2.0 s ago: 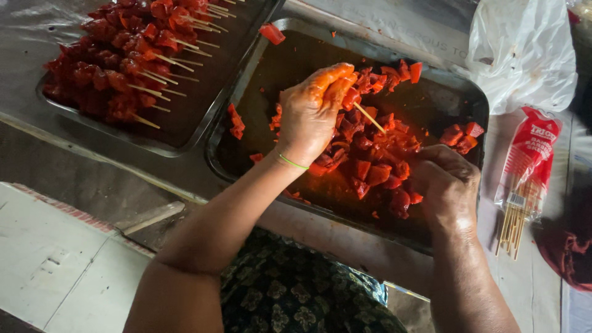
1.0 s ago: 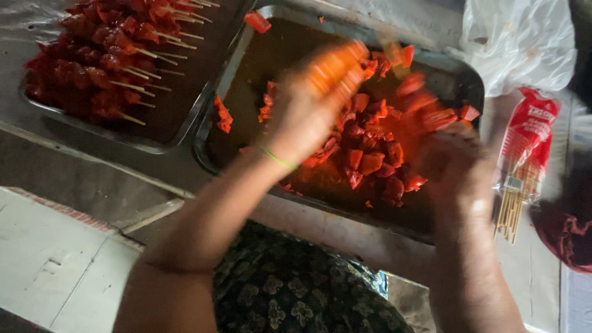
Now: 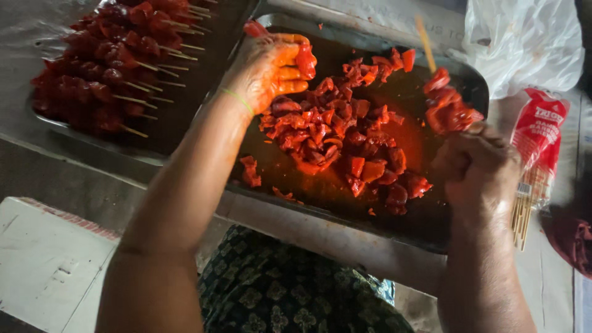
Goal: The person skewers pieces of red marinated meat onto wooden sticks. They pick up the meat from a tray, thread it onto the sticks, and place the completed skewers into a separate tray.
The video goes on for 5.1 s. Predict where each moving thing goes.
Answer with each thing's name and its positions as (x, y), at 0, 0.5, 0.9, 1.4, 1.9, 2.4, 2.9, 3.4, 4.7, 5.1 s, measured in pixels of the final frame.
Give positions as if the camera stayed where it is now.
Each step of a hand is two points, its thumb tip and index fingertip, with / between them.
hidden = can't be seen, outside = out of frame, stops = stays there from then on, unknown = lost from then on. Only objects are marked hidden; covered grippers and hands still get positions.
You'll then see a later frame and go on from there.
wooden skewer with red meat: (446, 102) (387, 117) (409, 103) (403, 109) (375, 124) (374, 126) (380, 126) (370, 128) (367, 132) (432, 96)
red marinated meat piece: (438, 82) (380, 108) (402, 94) (397, 100) hidden hidden hidden hidden hidden hidden
red marinated meat piece: hidden hidden hidden (308, 66) (318, 74) (324, 83) (330, 79) (327, 74) (366, 119) (425, 73)
left hand: (297, 46)/(302, 46) (307, 65)/(312, 51) (318, 85)/(326, 75) (303, 53)/(309, 47) (310, 61)/(315, 49) (322, 67)/(325, 53) (311, 53)/(324, 45) (312, 58)/(329, 47) (352, 104)/(370, 98) (334, 62)/(333, 43)
right hand: (458, 136)/(469, 141) (425, 151)/(423, 147) (438, 142)/(440, 136) (436, 148)/(435, 140) (416, 157)/(408, 151) (416, 157)/(409, 151) (415, 155)/(416, 150) (408, 162)/(402, 153) (396, 164)/(405, 164) (454, 139)/(457, 144)

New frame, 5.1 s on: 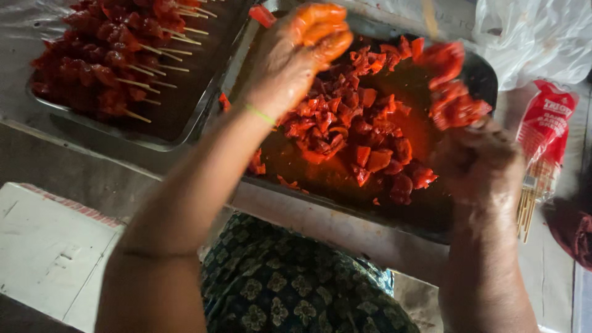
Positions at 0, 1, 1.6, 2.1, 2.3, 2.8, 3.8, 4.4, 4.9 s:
wooden skewer with red meat: (448, 85) (445, 95) (381, 118) (380, 122) (380, 121) (380, 123) (410, 102) (444, 79) (449, 76)
red marinated meat piece: (442, 61) (438, 68) (368, 107) (364, 110) (367, 110) (366, 111) (404, 78) (442, 59) (449, 58)
red marinated meat piece: hidden hidden (314, 79) (323, 76) (326, 74) (347, 86) hidden (427, 34) (435, 31)
left hand: (350, 45)/(349, 25) (314, 114)/(318, 114) (311, 71)/(314, 64) (324, 74)/(326, 64) (323, 69)/(330, 64) (341, 82)/(345, 74) (382, 67)/(390, 50) (318, 106)/(324, 106) (327, 115)/(318, 106)
right hand: (467, 130)/(470, 136) (465, 134)/(473, 131) (429, 152)/(420, 144) (424, 152)/(416, 144) (425, 152)/(421, 145) (416, 155)/(415, 149) (440, 135)/(439, 135) (466, 127)/(474, 131) (468, 128)/(476, 131)

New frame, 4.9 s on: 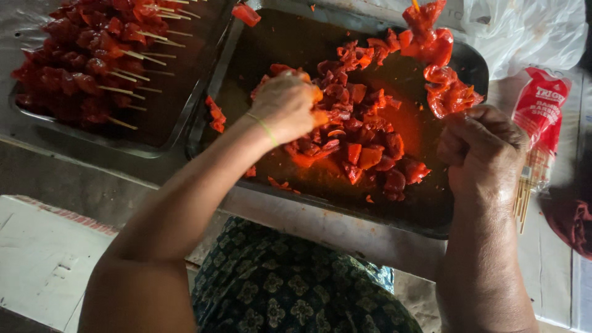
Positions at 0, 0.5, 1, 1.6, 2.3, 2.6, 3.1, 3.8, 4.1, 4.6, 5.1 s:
wooden skewer with red meat: (438, 67) (444, 71) (439, 72) (426, 78) (427, 66) (411, 78) (383, 101) (379, 105) (375, 109) (371, 106) (363, 100)
red marinated meat piece: (437, 48) (441, 49) (436, 51) (422, 61) (423, 50) (405, 63) hidden hidden hidden hidden hidden
red marinated meat piece: (422, 20) (426, 19) (421, 23) (407, 38) (408, 29) (392, 43) hidden hidden hidden hidden hidden
left hand: (318, 111)/(308, 103) (299, 123)/(311, 108) (307, 121)/(309, 113) (294, 77)/(298, 67) (318, 102)/(325, 99) (319, 54)/(320, 34) (299, 41)/(302, 29) (314, 54)/(314, 35) (318, 60)/(319, 41) (314, 60)/(308, 38) (304, 56)/(299, 42)
right hand: (460, 119)/(467, 122) (462, 120)/(469, 124) (458, 122)/(466, 126) (455, 125)/(459, 127) (457, 124)/(466, 116) (447, 128)/(450, 120) (434, 139)/(433, 130) (430, 138)/(429, 133) (425, 139)/(425, 135) (415, 139)/(416, 138) (403, 137)/(405, 135)

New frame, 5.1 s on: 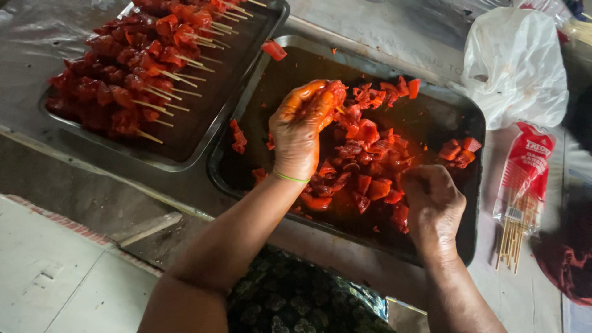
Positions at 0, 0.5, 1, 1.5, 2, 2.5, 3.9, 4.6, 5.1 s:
wooden skewer with red meat: (372, 141) (366, 135) (365, 132) (369, 132) (366, 130) (366, 132) (314, 97) (210, 1) outside
red marinated meat piece: (335, 94) (341, 95) (351, 97) (340, 98) (349, 98) (358, 104) (293, 75) hidden hidden
left hand: (326, 98)/(322, 85) (326, 98)/(325, 88) (337, 101)/(337, 87) (366, 124)/(370, 116) (348, 106)/(343, 82) (339, 96)/(350, 89) (259, 131)/(251, 112) (179, 102)/(171, 77) (189, 105)/(186, 81)
right hand: (408, 178)/(409, 176) (398, 180)/(397, 176) (399, 180)/(402, 176) (397, 179)/(402, 176) (400, 178)/(406, 175) (396, 179)/(399, 178) (366, 133)/(363, 128) (251, 14)/(250, 12) (236, 14)/(230, 13)

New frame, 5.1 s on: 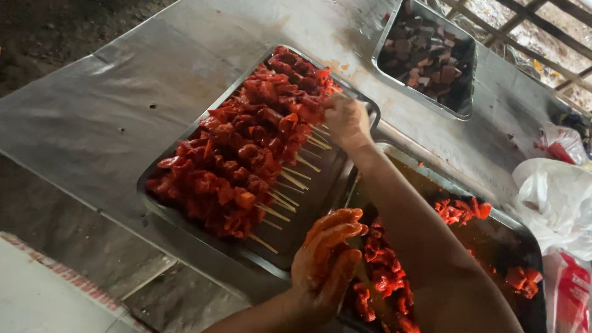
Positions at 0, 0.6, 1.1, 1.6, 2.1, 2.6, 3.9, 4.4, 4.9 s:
wooden skewer: hidden hidden hidden hidden hidden outside (585, 327) (495, 251) (484, 253)
smooth red meat chunk: (382, 164) (382, 164) (382, 164) (398, 177) (416, 192) (434, 207) (465, 210) (485, 203) (499, 217)
left hand: (353, 254)/(354, 227) (398, 273)/(405, 252) (421, 286)/(429, 274) (379, 174)/(376, 165) (362, 166)/(357, 161) (444, 220)/(441, 212) (489, 225)/(484, 213) (497, 203)/(493, 188) (513, 211)/(514, 198)
right hand: (331, 110)/(323, 106) (400, 163)/(399, 157) (557, 332)/(554, 325) outside outside outside outside (525, 312)/(520, 300) (521, 310)/(512, 300)

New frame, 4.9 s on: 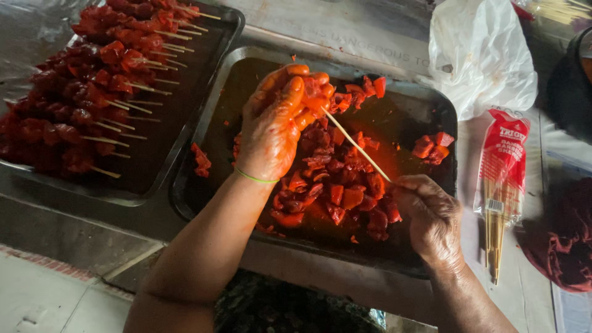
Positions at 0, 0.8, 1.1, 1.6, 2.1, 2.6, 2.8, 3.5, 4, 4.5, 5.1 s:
wooden skewer: (357, 146) (359, 153) (362, 157) (366, 139) (493, 116) (477, 114) (455, 108) (368, 149) (376, 140) (353, 154) (355, 153)
smooth red meat chunk: (314, 98) (344, 111) (357, 126) (399, 162) (506, 137) (489, 137) (468, 134) (392, 170) (396, 162) (378, 176) (377, 176)
red marinated meat piece: hidden hidden (444, 148) (444, 148) (435, 150) (390, 147) (331, 132) (309, 125) (322, 137) (304, 113) (313, 119)
left hand: (292, 84)/(300, 70) (319, 102)/(331, 91) (331, 112)/(342, 106) (392, 170)/(407, 160) (423, 162)/(443, 135) (372, 154)/(384, 150) (327, 141)/(340, 122) (303, 123)/(309, 116) (314, 130)/(320, 131) (283, 105)/(289, 89) (303, 114)/(306, 98)
right hand: (402, 193)/(395, 186) (399, 195)/(391, 185) (396, 196)/(389, 188) (410, 194)/(404, 184) (510, 171)/(510, 170) (495, 168)/(496, 164) (479, 161)/(479, 161) (422, 187)/(412, 177) (425, 187)/(413, 177) (408, 195)/(400, 187) (405, 195)/(398, 188)

